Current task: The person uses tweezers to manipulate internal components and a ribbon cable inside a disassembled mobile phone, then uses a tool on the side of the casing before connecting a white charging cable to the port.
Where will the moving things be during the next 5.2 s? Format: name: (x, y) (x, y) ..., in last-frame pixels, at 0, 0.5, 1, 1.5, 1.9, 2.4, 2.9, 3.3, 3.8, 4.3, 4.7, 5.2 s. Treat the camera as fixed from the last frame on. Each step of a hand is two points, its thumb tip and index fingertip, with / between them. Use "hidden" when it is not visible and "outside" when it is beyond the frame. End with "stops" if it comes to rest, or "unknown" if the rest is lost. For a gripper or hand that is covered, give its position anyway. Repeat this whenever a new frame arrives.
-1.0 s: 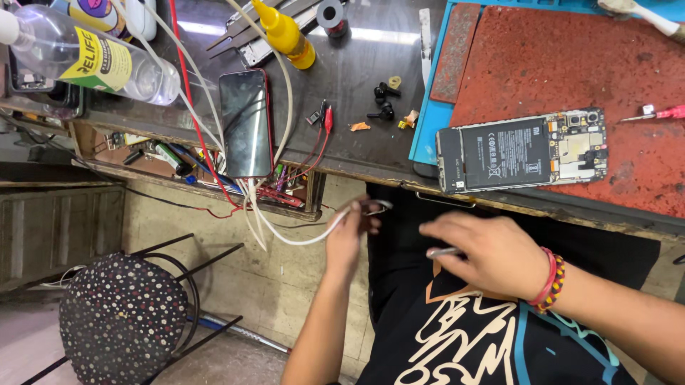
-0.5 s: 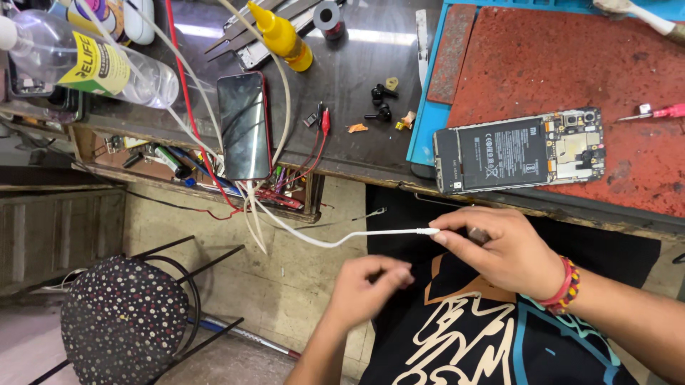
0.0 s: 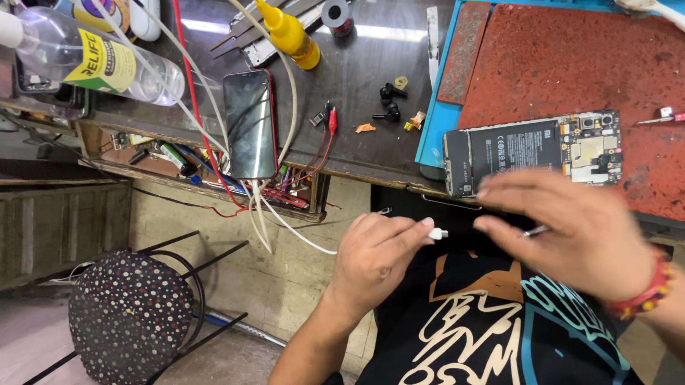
disassembled phone with exposed battery: (532, 153) (539, 158) (572, 164) (577, 163) (573, 165) (565, 162) (557, 163) (553, 160) (549, 158) (545, 154) (538, 154) (542, 158)
white charging cable: (319, 248) (321, 228) (325, 201) (322, 200) (328, 202) (330, 199) (332, 202) (335, 202) (334, 202) (332, 208) stops
metal tweezers: (536, 230) (556, 177) (637, 145) (644, 145) (640, 149) (623, 154) (593, 167) (581, 180) (576, 181) (563, 177) (576, 171) outside
left hand: (426, 241)/(432, 222) (417, 194)/(427, 177) (439, 202)/(446, 189) (443, 202)/(452, 181) (445, 195)/(458, 173) (446, 204)/(456, 185) (450, 196)/(454, 181) (451, 197)/(455, 183) (450, 197)/(456, 181) (446, 196)/(462, 173) (465, 211)/(462, 161) (463, 220)/(446, 158)
right hand: (486, 230)/(483, 194) (534, 210)/(528, 131) (580, 209)/(556, 125) (584, 209)/(566, 127) (579, 209)/(565, 133) (572, 212)/(556, 138) (562, 211)/(546, 147) (554, 207)/(534, 148) (550, 205)/(527, 146) (546, 208)/(525, 145) (544, 201)/(552, 130) (637, 169)/(676, 118)

